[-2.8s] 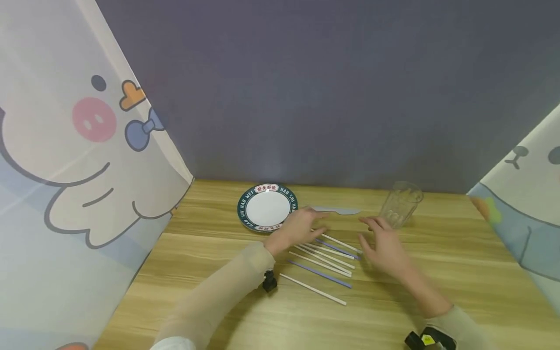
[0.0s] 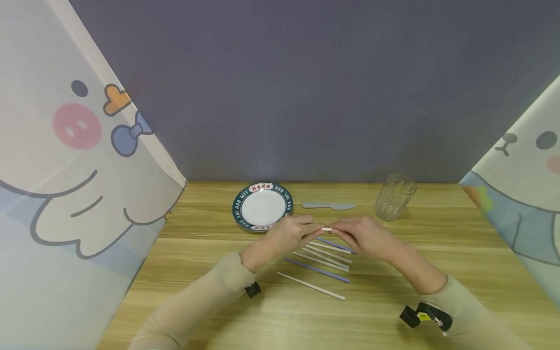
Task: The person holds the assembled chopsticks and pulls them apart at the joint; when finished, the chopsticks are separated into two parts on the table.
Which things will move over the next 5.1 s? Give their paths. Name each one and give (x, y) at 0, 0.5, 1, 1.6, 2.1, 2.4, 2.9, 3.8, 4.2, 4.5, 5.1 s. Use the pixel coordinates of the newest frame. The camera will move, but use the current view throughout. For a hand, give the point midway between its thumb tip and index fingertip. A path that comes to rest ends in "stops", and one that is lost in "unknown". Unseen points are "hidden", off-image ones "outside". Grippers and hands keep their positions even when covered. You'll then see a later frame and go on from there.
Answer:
white chopstick handle half: (337, 230) (337, 232) (338, 231) (339, 228) (338, 229) (337, 229) (350, 219) (394, 232) (387, 240) (388, 243) (387, 249)
white chopstick tip half: (318, 229) (318, 231) (319, 230) (319, 226) (317, 228) (316, 230) (307, 221) (264, 240) (261, 246) stops
left hand: (324, 235) (324, 236) (326, 235) (320, 232) (317, 234) (316, 236) (306, 228) (265, 243) (262, 250) (260, 251) (266, 247)
right hand: (333, 237) (334, 237) (334, 235) (341, 237) (342, 238) (341, 240) (355, 225) (392, 234) (388, 242) (387, 247) (381, 250)

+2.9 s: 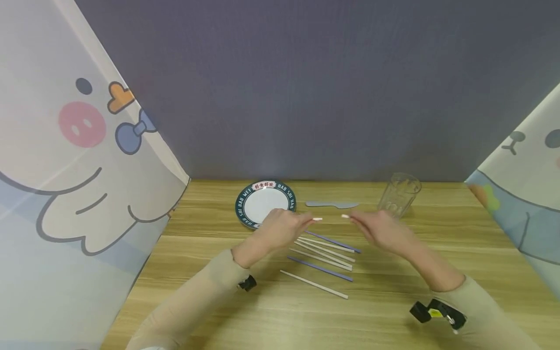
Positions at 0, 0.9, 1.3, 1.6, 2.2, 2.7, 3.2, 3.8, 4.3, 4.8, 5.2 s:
white chopstick handle half: (353, 218) (398, 231) (391, 239) (391, 243) (391, 248) (394, 250) stops
white chopstick tip half: (311, 220) (267, 238) (264, 244) (263, 244) (266, 244) hidden hidden hidden hidden (260, 248) (260, 248)
blue chopstick handle half: (346, 247) (346, 247) (346, 247) (346, 247) (346, 247) (346, 247) (337, 242) (340, 224) (342, 219) (356, 220) (376, 228)
blue chopstick tip half: (318, 236) (318, 236) (318, 236) (318, 236) (318, 236) (318, 236) (318, 243) (318, 228) (320, 223) (311, 222) (282, 231)
left hand: (309, 227) (268, 241) (265, 248) (263, 249) (269, 246) (310, 231) (314, 238) (320, 226) (327, 222) (314, 222) (283, 233)
right hand: (359, 223) (397, 233) (392, 241) (391, 246) (384, 249) (350, 240) (340, 246) (339, 227) (335, 222) (348, 223) (370, 232)

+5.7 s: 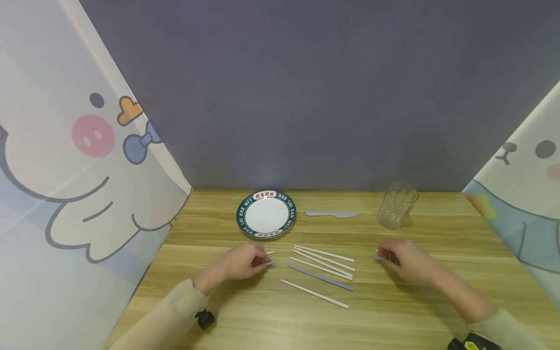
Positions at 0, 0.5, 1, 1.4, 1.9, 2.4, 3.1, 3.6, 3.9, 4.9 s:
white chopstick handle half: (339, 257) (339, 257) (339, 257) (339, 257) (332, 255) (329, 241) (334, 230) (333, 233) (332, 232) (359, 224)
white chopstick tip half: (309, 249) (309, 249) (309, 249) (309, 249) (316, 252) (311, 240) (313, 229) (312, 232) (311, 231) (289, 231)
left hand: (266, 271) (263, 267) (270, 264) (301, 255) (317, 256) (315, 246) (320, 235) (319, 237) (319, 238) (294, 239)
right hand: (384, 266) (388, 273) (383, 271) (358, 259) (331, 259) (325, 246) (327, 236) (328, 238) (328, 238) (356, 231)

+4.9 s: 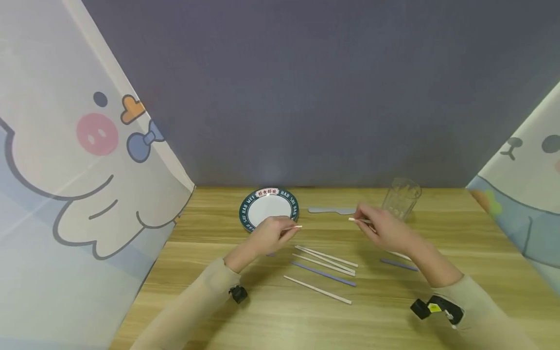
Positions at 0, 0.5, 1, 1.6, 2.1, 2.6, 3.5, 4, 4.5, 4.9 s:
white chopstick handle half: (362, 221) (382, 240) (391, 264) (392, 274) hidden hidden (390, 273) stops
white chopstick tip half: (292, 227) (273, 256) (268, 265) (268, 261) hidden hidden hidden hidden hidden hidden
white chopstick handle half: (343, 262) (343, 262) (343, 262) (343, 262) (343, 262) (336, 259) (333, 234) (336, 234) stops
white chopstick tip half: (313, 251) (313, 251) (313, 251) (313, 251) (313, 251) (318, 252) (314, 234) stops
left hand: (297, 235) (276, 262) (268, 271) (272, 264) (304, 253) (320, 255) (324, 240) stops
right hand: (359, 227) (378, 246) (388, 273) (392, 282) (357, 263) (336, 262) (333, 239) stops

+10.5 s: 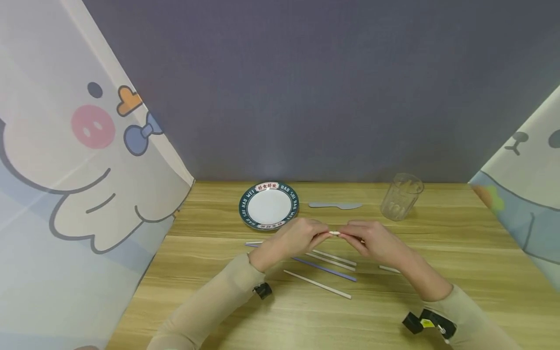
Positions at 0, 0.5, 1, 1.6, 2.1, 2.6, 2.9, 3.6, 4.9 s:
white chopstick handle half: (344, 234) (343, 235) (344, 235) (344, 235) (343, 234) (381, 220) (393, 230) (395, 275) hidden
white chopstick tip half: (324, 232) (323, 233) (324, 233) (323, 233) (323, 232) (292, 220) (285, 231) (265, 266) hidden
left hand: (329, 241) (328, 242) (328, 241) (328, 241) (327, 241) (301, 230) (286, 237) (265, 273) (312, 251)
right hand: (340, 240) (339, 240) (339, 238) (339, 238) (339, 238) (374, 225) (389, 234) (393, 282) (337, 258)

